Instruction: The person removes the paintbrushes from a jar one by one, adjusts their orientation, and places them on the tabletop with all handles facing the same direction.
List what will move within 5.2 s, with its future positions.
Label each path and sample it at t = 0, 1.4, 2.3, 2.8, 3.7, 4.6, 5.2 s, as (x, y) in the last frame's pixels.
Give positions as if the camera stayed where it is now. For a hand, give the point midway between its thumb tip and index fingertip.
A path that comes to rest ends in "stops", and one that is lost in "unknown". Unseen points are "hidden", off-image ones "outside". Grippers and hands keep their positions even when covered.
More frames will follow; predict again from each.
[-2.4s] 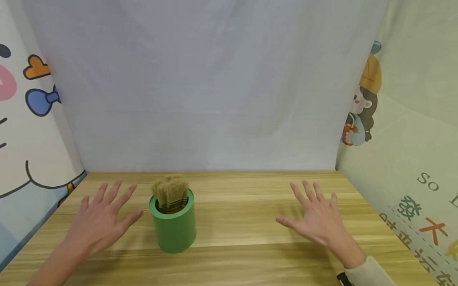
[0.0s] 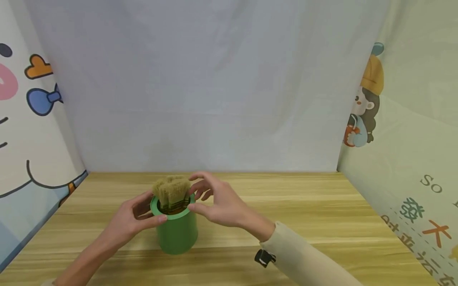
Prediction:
paintbrush with orange handle: (177, 197) (177, 198) (177, 196) (176, 190) (179, 170) (207, 164) (222, 192)
right hand: (187, 191) (175, 190) (177, 184) (178, 173) (183, 145) (211, 139) (223, 165)

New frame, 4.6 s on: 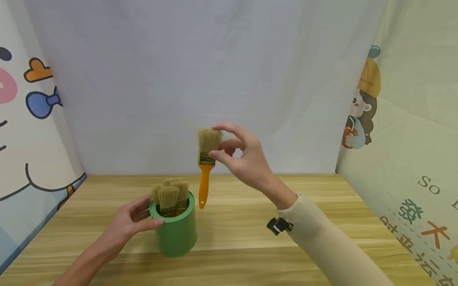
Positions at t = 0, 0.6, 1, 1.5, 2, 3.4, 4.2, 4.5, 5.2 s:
paintbrush with orange handle: (206, 166) (220, 193) (222, 208) (219, 217) (218, 223) (217, 228) (219, 228) (219, 228) (218, 234)
right hand: (210, 142) (222, 167) (221, 180) (218, 188) (218, 194) (217, 202) (218, 203) (218, 203) (221, 199)

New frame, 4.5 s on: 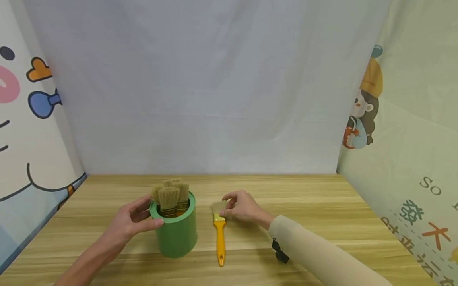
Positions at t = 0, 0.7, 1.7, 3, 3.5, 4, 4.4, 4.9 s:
right hand: (219, 204) (221, 199) (207, 200) (179, 197) (176, 194) (168, 198) stops

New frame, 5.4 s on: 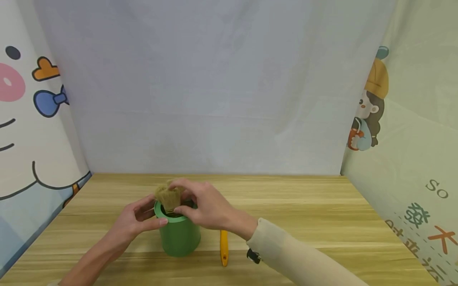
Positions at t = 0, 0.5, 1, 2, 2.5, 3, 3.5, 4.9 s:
paintbrush with orange handle: (171, 202) (174, 199) (176, 193) (188, 170) (213, 179) (232, 202) (242, 219) (242, 229)
right hand: (172, 197) (174, 189) (176, 177) (192, 145) (216, 152) (232, 174) (240, 189) (240, 201)

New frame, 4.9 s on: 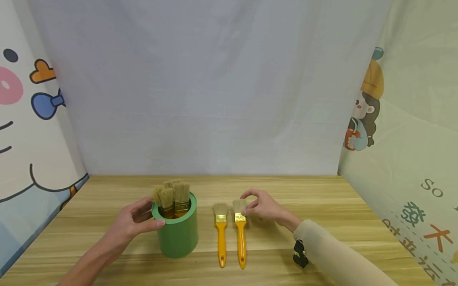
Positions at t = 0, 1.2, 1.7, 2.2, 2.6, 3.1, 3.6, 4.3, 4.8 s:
right hand: (238, 202) (237, 204) (237, 205) (237, 205) (237, 205) (239, 200) (231, 196) (198, 193) (186, 189)

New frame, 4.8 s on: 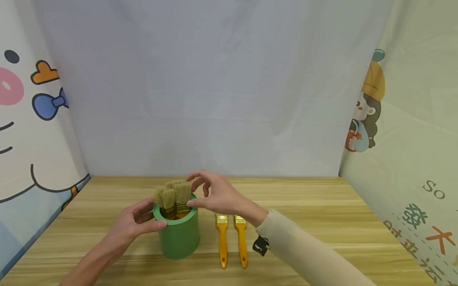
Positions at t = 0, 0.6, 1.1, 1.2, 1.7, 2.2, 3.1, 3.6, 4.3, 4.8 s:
paintbrush with orange handle: (183, 201) (181, 202) (181, 201) (181, 201) (180, 202) (181, 199) (184, 188) (187, 175) (207, 179) (230, 199)
right hand: (187, 190) (181, 192) (179, 191) (180, 191) (179, 191) (180, 186) (183, 167) (188, 149) (207, 153) (228, 169)

